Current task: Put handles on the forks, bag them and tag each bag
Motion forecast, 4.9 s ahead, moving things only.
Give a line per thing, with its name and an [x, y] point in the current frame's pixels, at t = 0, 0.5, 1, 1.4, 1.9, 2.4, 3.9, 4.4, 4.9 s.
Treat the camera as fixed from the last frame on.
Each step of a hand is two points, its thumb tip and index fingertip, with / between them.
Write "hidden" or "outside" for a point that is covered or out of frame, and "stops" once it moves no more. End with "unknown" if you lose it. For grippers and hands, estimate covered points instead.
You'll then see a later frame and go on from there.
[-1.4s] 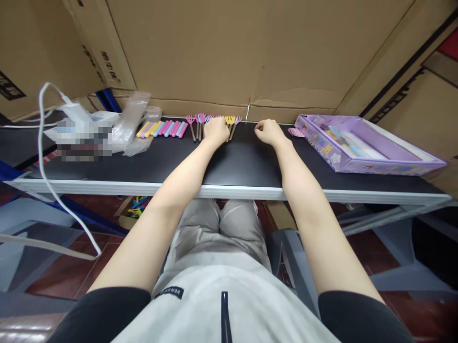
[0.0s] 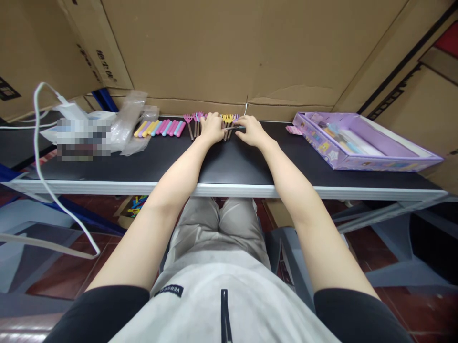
blue fork head with telescopic metal shaft: [235, 127] [251, 132] [239, 131] [239, 132] [239, 132] [239, 132] [245, 129] [243, 128] [240, 128]
light blue handle: [167, 128] [167, 128] hidden hidden hidden hidden [201, 124] [203, 122] [198, 123]
left hand: [224, 131]/[225, 130] [230, 124]/[232, 124] [185, 128]/[174, 120] [188, 129]/[175, 124] [185, 129]/[174, 124] [183, 123]/[177, 119] [198, 126]/[199, 126] [195, 122]/[197, 122] [191, 114]/[189, 120]
right hand: [233, 134]/[229, 125] [239, 133]/[233, 132] [238, 135]/[232, 134] [237, 135]/[231, 134] [235, 136]/[231, 135] [236, 136]/[231, 135] [243, 132]/[239, 130] [240, 130]/[236, 129] [232, 131]/[231, 130]

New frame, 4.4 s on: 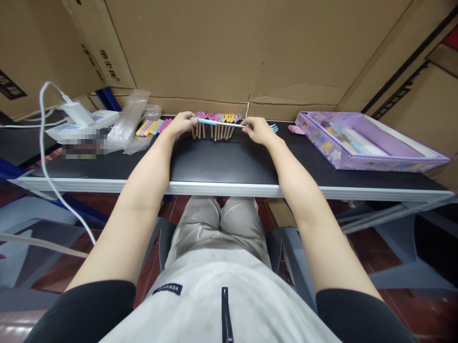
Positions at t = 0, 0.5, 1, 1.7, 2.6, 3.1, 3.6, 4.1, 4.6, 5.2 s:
blue fork head with telescopic metal shaft: [245, 127] [242, 127] [239, 127] [239, 129] [240, 128] [240, 129] [240, 130] [238, 130] stops
light blue handle: [205, 121] [200, 122] [196, 122] [197, 123] [211, 123] [218, 125] [219, 126] [218, 128] [216, 130] [209, 129]
left hand: [197, 121]/[199, 122] [193, 113]/[191, 120] [186, 102]/[189, 115] [188, 106]/[190, 116] [204, 106]/[204, 119] [211, 109]/[212, 122] [214, 110]/[215, 123] [211, 111]/[213, 123] [222, 122]/[216, 133] [213, 122]/[209, 132]
right hand: [242, 129]/[238, 128] [234, 131]/[233, 129] [230, 132]/[230, 129] [230, 132]/[233, 135] [233, 128]/[232, 130] [232, 130]/[231, 132] [231, 129]/[230, 132] [229, 131]/[228, 133] [227, 132]/[225, 136] [230, 134]/[229, 133]

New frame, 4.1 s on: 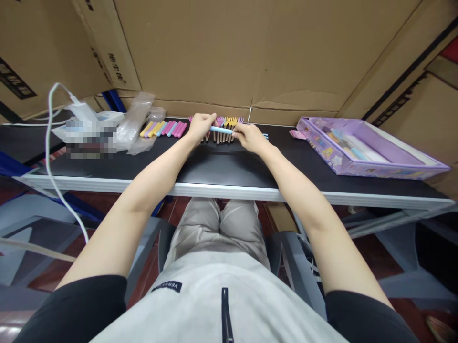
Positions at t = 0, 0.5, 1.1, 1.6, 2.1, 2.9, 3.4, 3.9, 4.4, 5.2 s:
blue fork head with telescopic metal shaft: [240, 133] [238, 134] [237, 134] [239, 133] [238, 129] [244, 124] [244, 124] [242, 124] [238, 129] [246, 117]
light blue handle: [220, 131] [219, 133] [212, 132] [214, 132] [211, 128] [187, 123] [188, 123] [190, 125] [215, 132] [220, 126]
left hand: [214, 114]/[216, 126] [225, 126]/[218, 136] [216, 125]/[211, 135] [219, 136]/[220, 135] [216, 130]/[218, 130] [191, 125]/[193, 122] [190, 125]/[192, 125] [195, 127]/[195, 129] [217, 135]/[215, 138] [226, 128]/[224, 129]
right hand: [231, 134]/[230, 136] [229, 135]/[227, 139] [232, 137]/[231, 136] [237, 135]/[234, 134] [237, 131]/[236, 131] [268, 127]/[268, 129] [266, 126]/[269, 127] [262, 127]/[261, 127] [242, 128]/[237, 130] [238, 105]/[248, 118]

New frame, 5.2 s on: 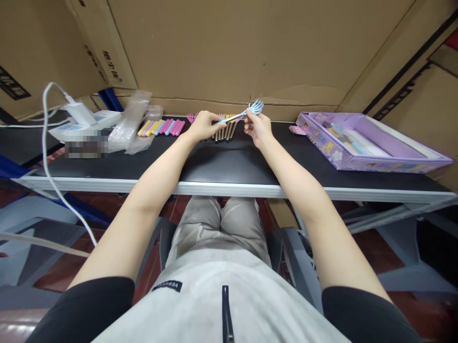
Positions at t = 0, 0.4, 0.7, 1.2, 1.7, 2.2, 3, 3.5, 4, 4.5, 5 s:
blue fork head with telescopic metal shaft: [244, 113] [248, 112] [258, 109] [259, 113] [253, 109] [251, 111] [259, 117] [250, 114] [236, 117] [225, 117] [220, 121]
light blue handle: [218, 124] [219, 122] [204, 119] [195, 117] [218, 120] [210, 120] [185, 120] [223, 129] [228, 145] [228, 143] [233, 146]
left hand: [225, 125]/[223, 127] [226, 124]/[225, 125] [208, 121]/[209, 118] [200, 119]/[200, 116] [221, 124]/[222, 125] [214, 123]/[216, 122] [191, 123]/[192, 122] [228, 131]/[224, 136] [237, 131]/[229, 137] [236, 128]/[225, 136] [225, 135]/[225, 138]
right hand: [236, 102]/[246, 115] [245, 97]/[250, 112] [287, 82]/[280, 105] [308, 99]/[297, 110] [266, 85]/[260, 108] [263, 86]/[262, 109] unknown

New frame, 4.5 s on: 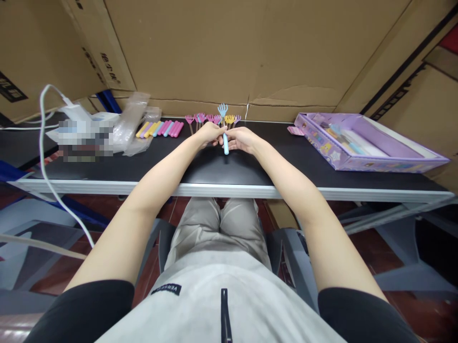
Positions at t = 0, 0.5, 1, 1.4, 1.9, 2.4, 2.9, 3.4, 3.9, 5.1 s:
blue fork head with telescopic metal shaft: [223, 118] [218, 122] [208, 117] [208, 119] [247, 123] [247, 123] [248, 124] stops
light blue handle: [226, 144] [232, 147] [230, 148] [231, 143] [250, 140] stops
left hand: [235, 129]/[224, 137] [224, 136]/[223, 139] [204, 116]/[203, 120] [204, 118]/[205, 123] [213, 127]/[212, 130] [213, 128]/[214, 132] [214, 130]/[215, 134] [215, 130]/[215, 135] [215, 131]/[216, 135] [180, 122]/[155, 103]
right hand: [224, 132]/[222, 135] [227, 140]/[223, 139] [219, 141]/[221, 139] [219, 135]/[222, 134] [249, 132]/[245, 131] [250, 133]/[251, 132] [251, 133]/[251, 131] [252, 132]/[251, 131] [253, 128]/[253, 127] [250, 131]/[246, 130]

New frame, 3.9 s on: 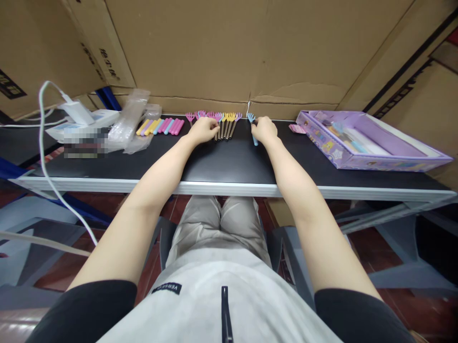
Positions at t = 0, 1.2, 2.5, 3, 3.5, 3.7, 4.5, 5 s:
long clear plastic bag: [131, 115] [131, 115] [138, 98] [170, 108] [196, 116] [206, 118] [199, 122] [197, 127]
left hand: [216, 129]/[217, 133] [181, 120]/[155, 100] [145, 108]/[130, 94] unknown
right hand: [254, 126]/[254, 125] [251, 129]/[248, 128] [251, 129]/[248, 128] [249, 126]/[246, 125] [219, 140]/[213, 113] [217, 132]/[210, 120] [232, 123]/[234, 122] [231, 132]/[232, 129]

